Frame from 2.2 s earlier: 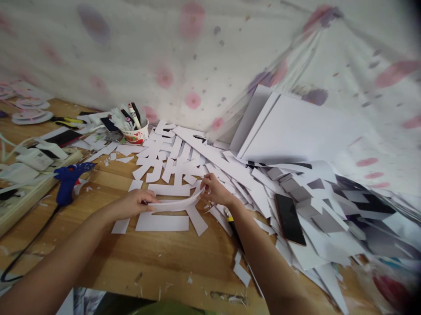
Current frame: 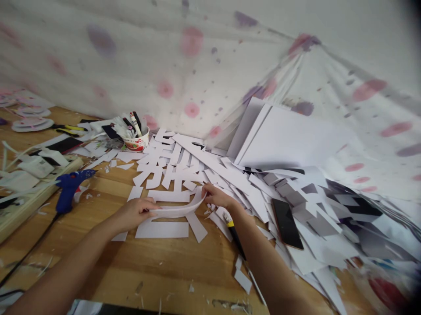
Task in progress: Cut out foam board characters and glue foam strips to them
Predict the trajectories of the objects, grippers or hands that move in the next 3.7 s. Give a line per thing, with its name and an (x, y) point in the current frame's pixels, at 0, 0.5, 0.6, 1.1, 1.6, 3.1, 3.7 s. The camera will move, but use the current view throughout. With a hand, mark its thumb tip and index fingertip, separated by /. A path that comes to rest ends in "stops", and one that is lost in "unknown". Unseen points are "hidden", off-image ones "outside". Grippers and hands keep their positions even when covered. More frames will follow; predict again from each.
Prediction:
left hand: (155, 212)/(162, 213) (155, 212)/(163, 214) (155, 212)/(163, 214) (155, 212)/(163, 215) (154, 211)/(162, 215) (153, 213)/(162, 218) (154, 214)/(161, 221)
right hand: (206, 201)/(203, 198) (206, 201)/(203, 198) (206, 203)/(203, 198) (202, 202)/(201, 197) (203, 201)/(201, 196) (210, 202)/(196, 190) (207, 200)/(194, 185)

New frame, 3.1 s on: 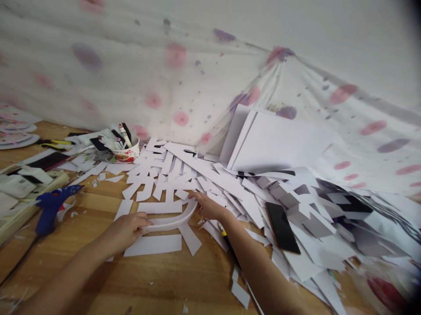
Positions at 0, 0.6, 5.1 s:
right hand: (203, 211)/(187, 200) (200, 209)/(185, 194) (189, 213)/(189, 211)

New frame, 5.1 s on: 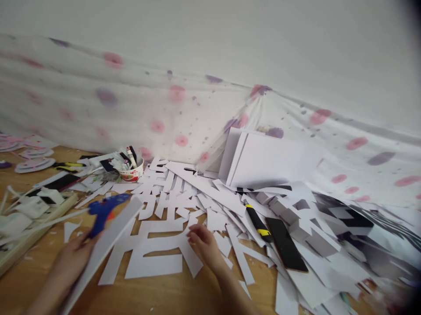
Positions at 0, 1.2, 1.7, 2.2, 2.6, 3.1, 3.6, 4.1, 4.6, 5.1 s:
long white foam strip: hidden hidden hidden (195, 227) (166, 223) (161, 220) stops
blue hot glue gun: hidden hidden hidden (209, 202) (210, 227) (193, 243) stops

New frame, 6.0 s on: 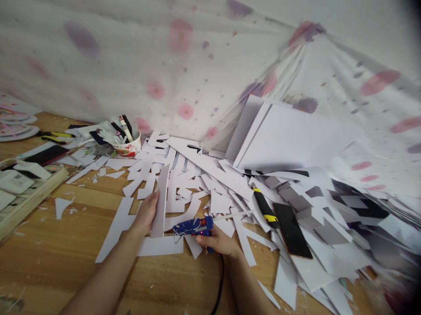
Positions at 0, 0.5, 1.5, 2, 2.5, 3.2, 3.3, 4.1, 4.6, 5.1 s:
long white foam strip: (160, 201) (161, 202) (162, 205) (163, 209) (164, 209) stops
left hand: (161, 191)/(164, 194) (162, 191)/(165, 195) (163, 192)/(165, 195) (166, 196)/(171, 199) stops

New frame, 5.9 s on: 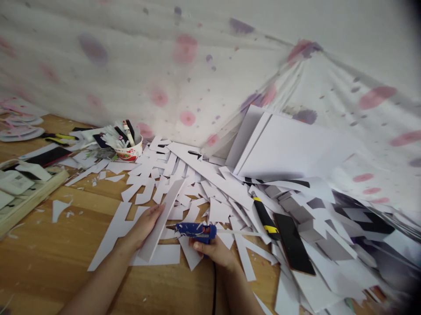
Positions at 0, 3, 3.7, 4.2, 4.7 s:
right hand: (193, 245)/(193, 245) (198, 243)/(198, 245) (194, 245)/(190, 242) (194, 247)/(188, 236) (196, 243)/(190, 232)

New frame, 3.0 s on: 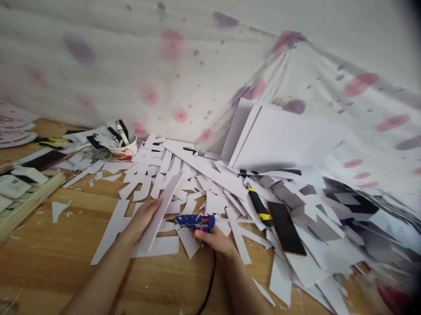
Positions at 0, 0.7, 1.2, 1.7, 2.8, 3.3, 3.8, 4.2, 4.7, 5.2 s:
long white foam strip: (160, 212) (161, 216) (161, 216) (160, 218) (160, 219) (160, 221) stops
blue hot glue gun: (197, 222) (193, 224) (193, 224) (196, 222) (200, 218) (211, 208) (216, 204) stops
left hand: (163, 199)/(168, 202) (165, 201)/(169, 204) (165, 202)/(169, 204) (165, 203)/(169, 206) (165, 205)/(169, 206) (165, 206)/(168, 208) stops
right hand: (194, 232)/(195, 235) (191, 234)/(187, 232) (190, 236)/(185, 227) (192, 232)/(187, 223) (195, 226)/(198, 229) (205, 213)/(202, 215) (210, 209)/(208, 215) (210, 208)/(208, 212) (209, 209)/(207, 213) (209, 209)/(208, 216)

